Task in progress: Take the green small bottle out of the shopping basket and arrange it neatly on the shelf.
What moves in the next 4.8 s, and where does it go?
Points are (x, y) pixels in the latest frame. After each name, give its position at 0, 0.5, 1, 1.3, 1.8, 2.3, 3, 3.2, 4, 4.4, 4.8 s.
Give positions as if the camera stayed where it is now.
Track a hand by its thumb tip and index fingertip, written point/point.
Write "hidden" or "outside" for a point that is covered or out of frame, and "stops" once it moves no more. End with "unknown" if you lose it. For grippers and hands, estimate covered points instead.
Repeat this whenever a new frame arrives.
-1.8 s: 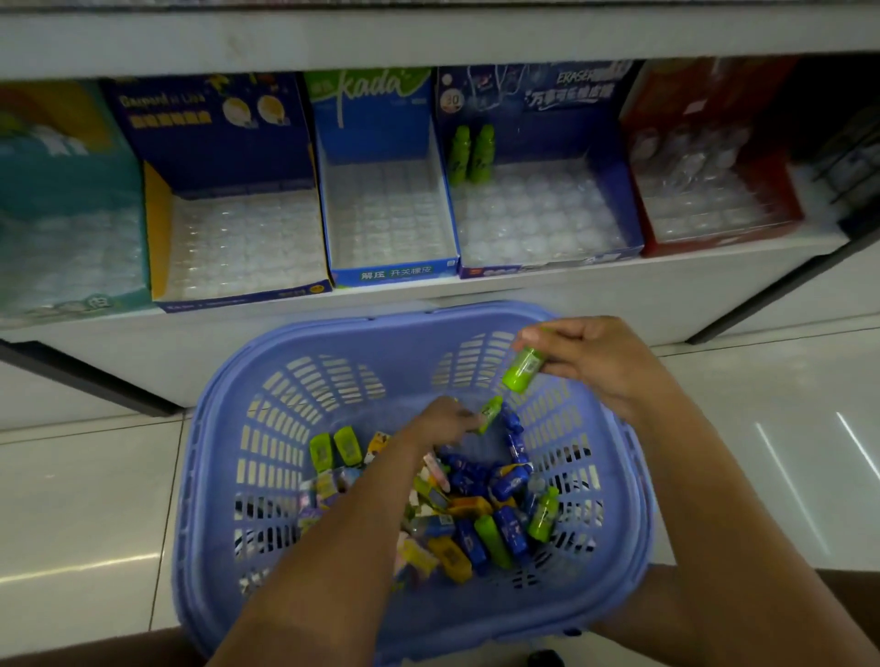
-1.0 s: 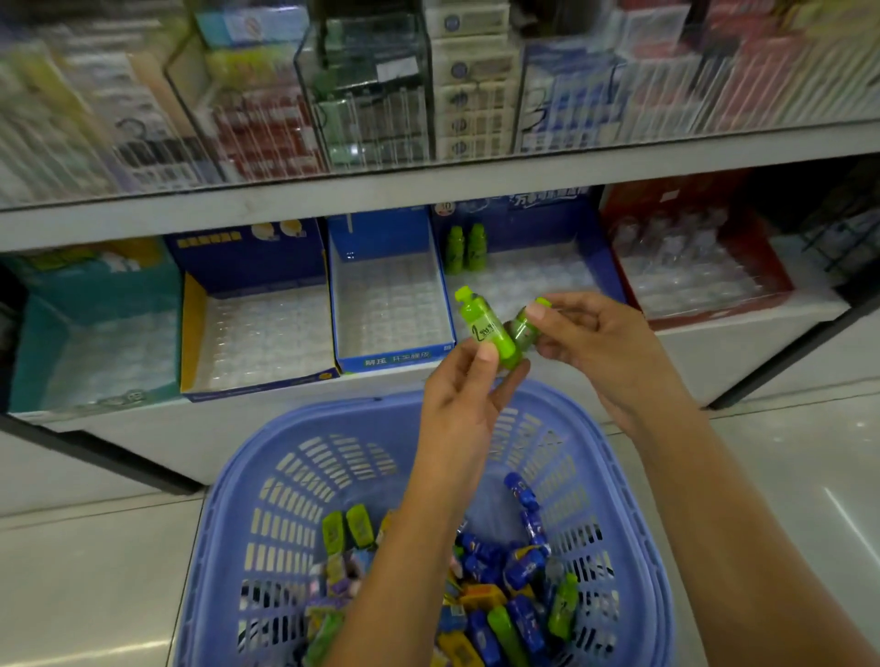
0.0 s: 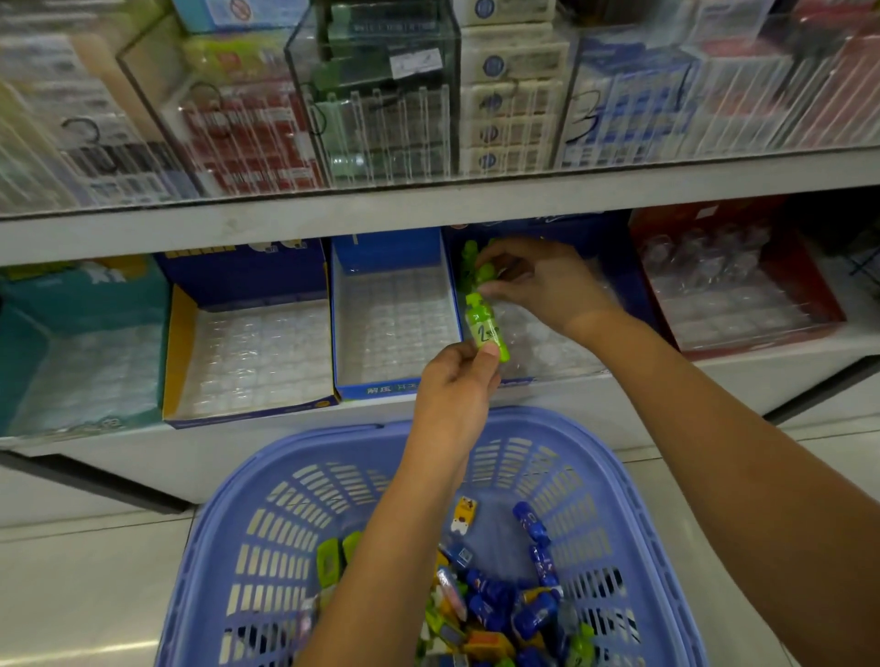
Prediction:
small green bottle: (485, 327) (480, 333) (480, 335) (488, 328) (484, 277) (472, 278) stops
small green bottle: (580, 648) (580, 648) (580, 648) (580, 648) (580, 648) (580, 648) outside outside (568, 310) (521, 254) (520, 258)
small green bottle: hidden hidden hidden hidden hidden hidden hidden hidden (503, 416) (498, 396) (508, 379)
left hand: (491, 343)/(504, 355) (487, 349)/(497, 355) (486, 352)/(491, 354) (491, 348)/(487, 339) (521, 390)/(516, 344) (524, 416)/(515, 350) (379, 578)/(398, 558) (404, 579)/(424, 566) (502, 409)/(512, 425) (488, 392)/(515, 394) (499, 391)/(519, 388)
right hand: (478, 294)/(475, 268) (494, 273)/(492, 251) (499, 284)/(483, 261) (492, 292)/(483, 281) (484, 272)/(480, 241) (471, 282)/(467, 258) (588, 656)/(590, 656) (587, 657)/(588, 639) (565, 316)/(574, 284) (538, 256)/(522, 241) (527, 259)/(522, 252)

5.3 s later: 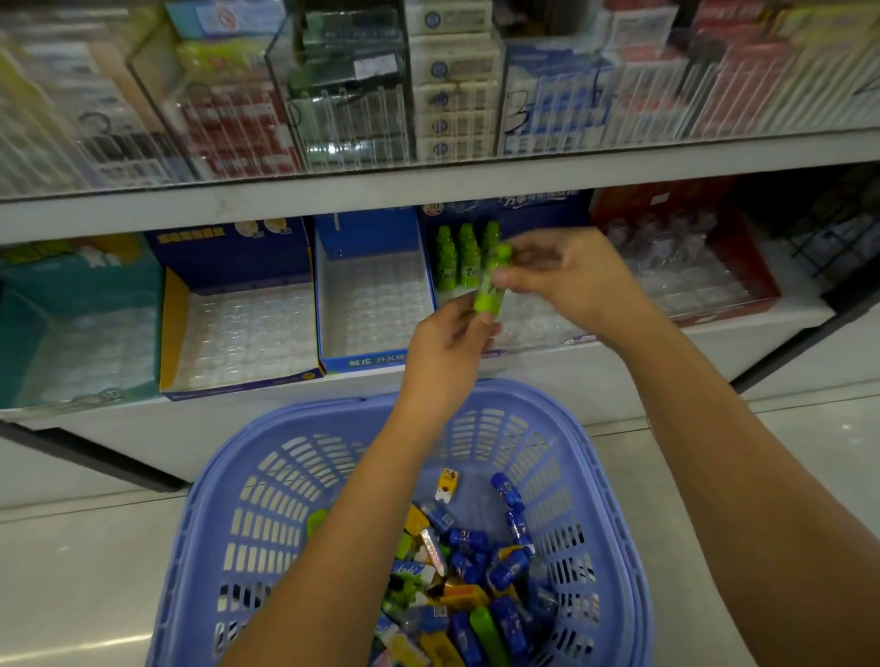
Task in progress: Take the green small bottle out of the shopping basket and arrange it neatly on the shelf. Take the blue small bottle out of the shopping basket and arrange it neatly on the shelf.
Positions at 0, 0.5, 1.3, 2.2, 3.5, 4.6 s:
small green bottle: (492, 281) (495, 258) stops
small blue bottle: hidden hidden hidden (516, 432) (515, 233) (515, 240)
small blue bottle: hidden hidden hidden (471, 466) (504, 324) (512, 279)
left hand: (489, 312)/(492, 296) (522, 378)/(509, 321) (451, 531)/(460, 540) (477, 451)/(486, 461) (513, 326)/(501, 338) (525, 287)/(528, 280)
right hand: (491, 277)/(497, 257) (495, 259)/(492, 241) (508, 571)/(503, 552) (520, 420)/(513, 426) (507, 237)/(513, 212) (513, 319)/(532, 287)

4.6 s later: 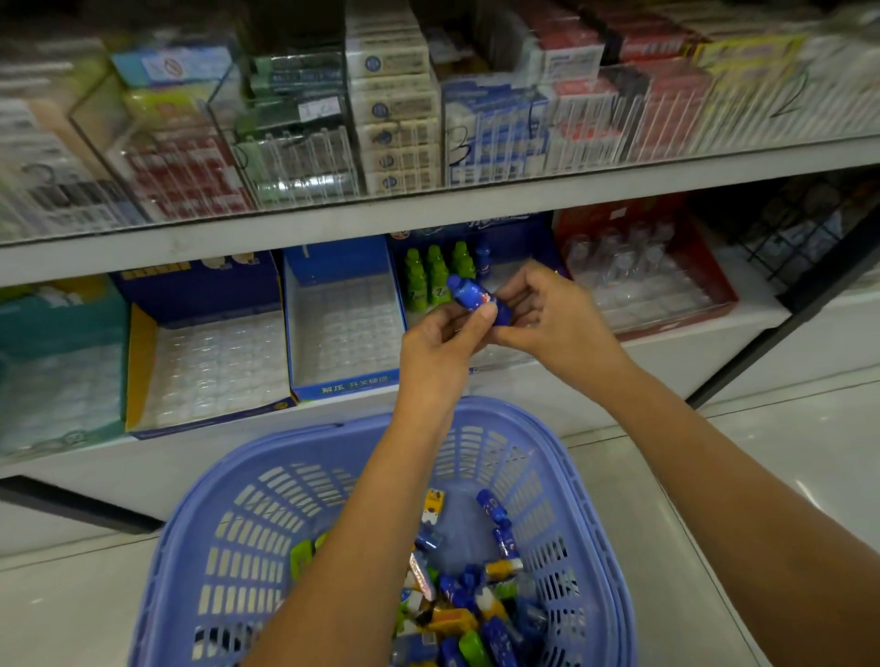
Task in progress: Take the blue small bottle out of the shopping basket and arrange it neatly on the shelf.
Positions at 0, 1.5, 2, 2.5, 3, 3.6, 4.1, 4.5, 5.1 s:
small blue bottle: (477, 298) (506, 254) stops
small blue bottle: (494, 507) (494, 507) (477, 510) (461, 512) (470, 453) (517, 415) (562, 281) (527, 250) (528, 247)
small blue bottle: hidden hidden hidden hidden hidden (461, 563) (494, 349) (486, 341) (473, 325)
left hand: (490, 306)/(493, 299) (493, 361)/(494, 340) (410, 573)/(412, 567) (429, 577)/(459, 566) (463, 578)/(467, 561) (466, 572)/(460, 558) (503, 342)/(493, 343) (491, 324)/(472, 340) (487, 314)/(468, 323)
right hand: (481, 338)/(497, 305) (491, 289)/(508, 282) (481, 511)/(487, 506) (469, 513)/(484, 524) (476, 460)/(460, 436) (522, 409)/(509, 397) (561, 274)/(568, 261) (520, 249)/(523, 230) (514, 249)/(517, 240)

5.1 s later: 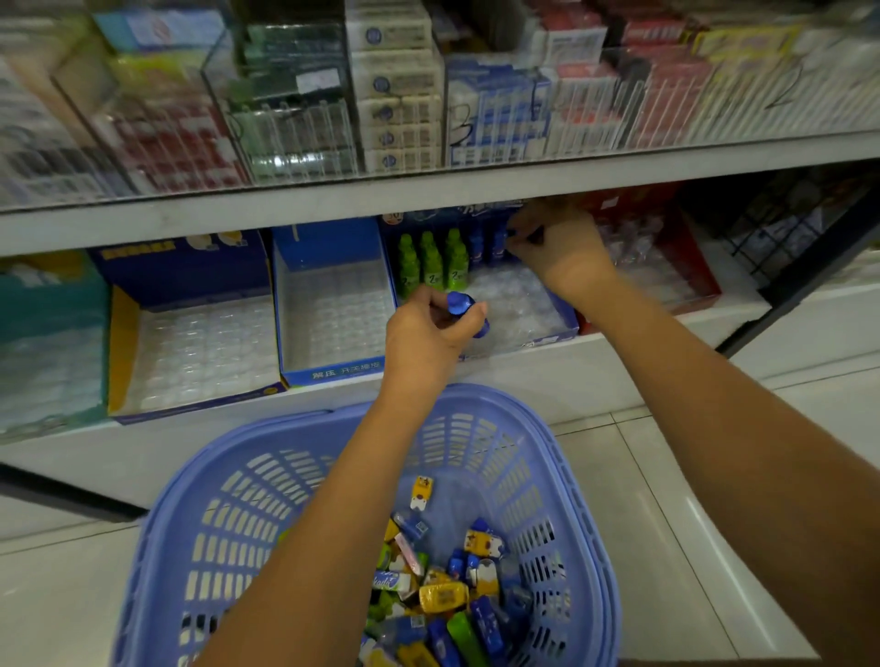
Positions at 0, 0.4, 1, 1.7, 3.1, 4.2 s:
small blue bottle: (466, 312) (488, 300) (489, 281) (481, 264) stops
small blue bottle: (488, 627) (488, 627) (488, 627) (488, 627) (486, 627) (502, 396)
left hand: (481, 301)/(462, 310) (506, 312)/(487, 295) (483, 288)/(500, 285) (491, 363)/(482, 317) (418, 558)/(420, 555) (465, 481)/(467, 479)
right hand: (508, 237)/(511, 229) (491, 303)/(479, 282) (490, 269)/(482, 250) (486, 261)/(475, 235) (465, 611)/(490, 597) (504, 402)/(490, 384)

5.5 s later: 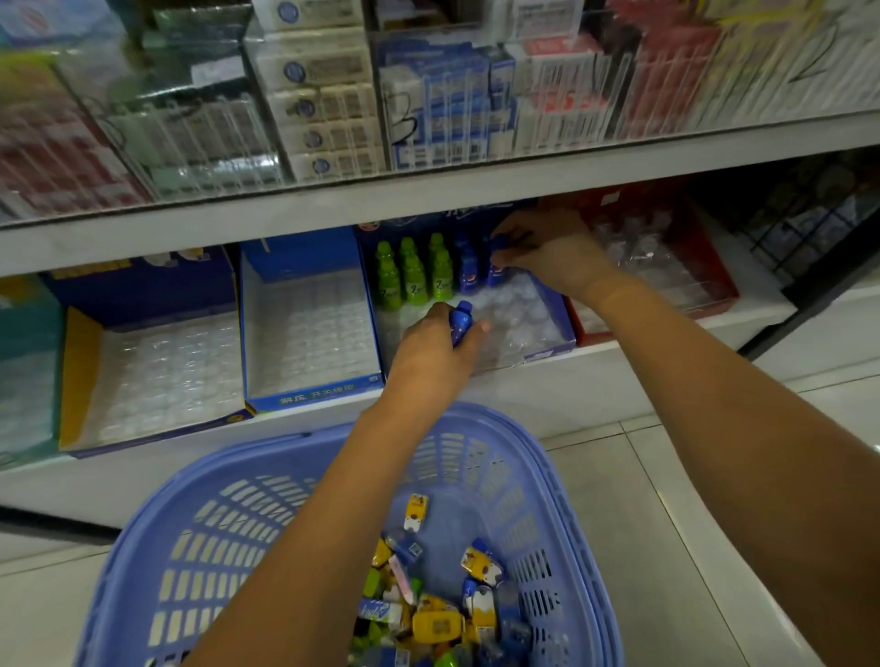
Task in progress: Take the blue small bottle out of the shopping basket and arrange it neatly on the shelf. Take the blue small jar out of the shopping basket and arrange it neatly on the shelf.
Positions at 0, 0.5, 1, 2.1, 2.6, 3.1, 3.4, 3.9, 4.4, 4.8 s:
small blue bottle: (459, 323) (467, 314) (521, 253) (517, 261) stops
small blue jar with clear cap: hidden hidden hidden outside (459, 637) (443, 588) (400, 490) (337, 412) (201, 306) (181, 299)
small blue jar with clear cap: hidden hidden hidden hidden hidden (390, 573) (386, 499) (262, 430) (143, 375) (153, 383)
left hand: (482, 317)/(456, 334) (478, 328)/(474, 303) (503, 334)/(485, 291) (429, 529)/(436, 524) (397, 627)/(405, 612) (411, 589)/(389, 608) (390, 493)/(397, 504) (282, 415)/(290, 436) (157, 370)/(154, 390) (162, 383)/(157, 400)
right hand: (495, 260)/(495, 237) (510, 246)/(516, 240) (526, 240)/(534, 219) (465, 543)/(470, 530) outside/(502, 648) (465, 587)/(477, 586) (398, 493)/(401, 474) (375, 404)/(359, 410) (222, 299)/(234, 281) (207, 291)/(203, 275)

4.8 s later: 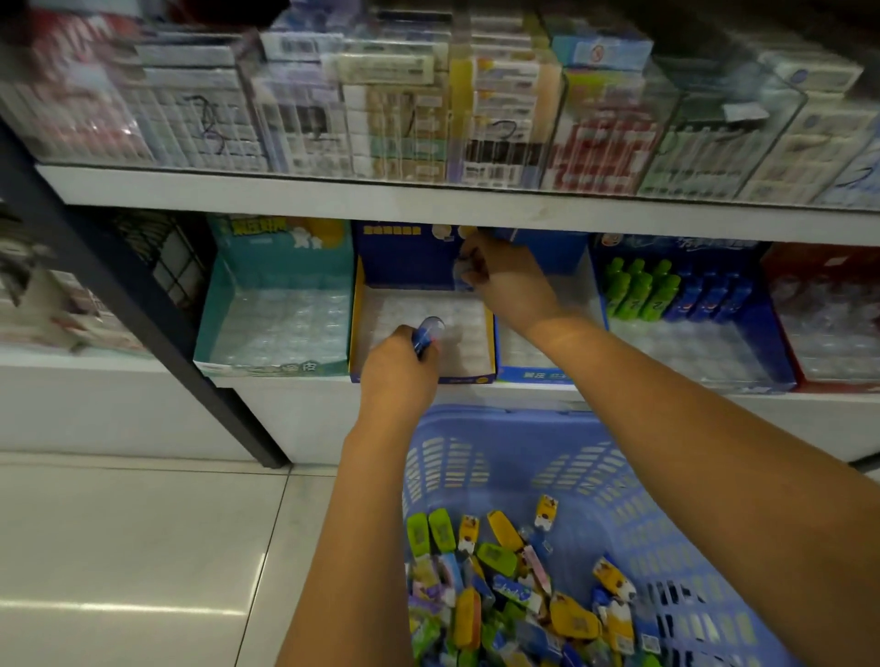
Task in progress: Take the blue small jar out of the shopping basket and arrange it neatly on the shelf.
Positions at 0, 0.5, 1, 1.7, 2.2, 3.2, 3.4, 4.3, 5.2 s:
small blue jar with clear cap: (426, 334) (428, 335) (427, 336) (423, 327) (437, 279) stops
left hand: (425, 336)/(420, 349) (425, 338)/(423, 350) (423, 339)/(420, 353) (430, 331)/(429, 332) (440, 309)/(409, 290) (444, 366)/(445, 353) (448, 357)/(447, 345) (513, 604)/(505, 594) (464, 496)/(466, 510)
right hand: (470, 268)/(463, 255) (474, 264)/(474, 254) (472, 268)/(474, 256) (475, 265)/(479, 270) (438, 270)/(439, 255) (447, 268)/(443, 256) (462, 310)/(468, 296) (539, 618)/(546, 613) (549, 549)/(534, 544)

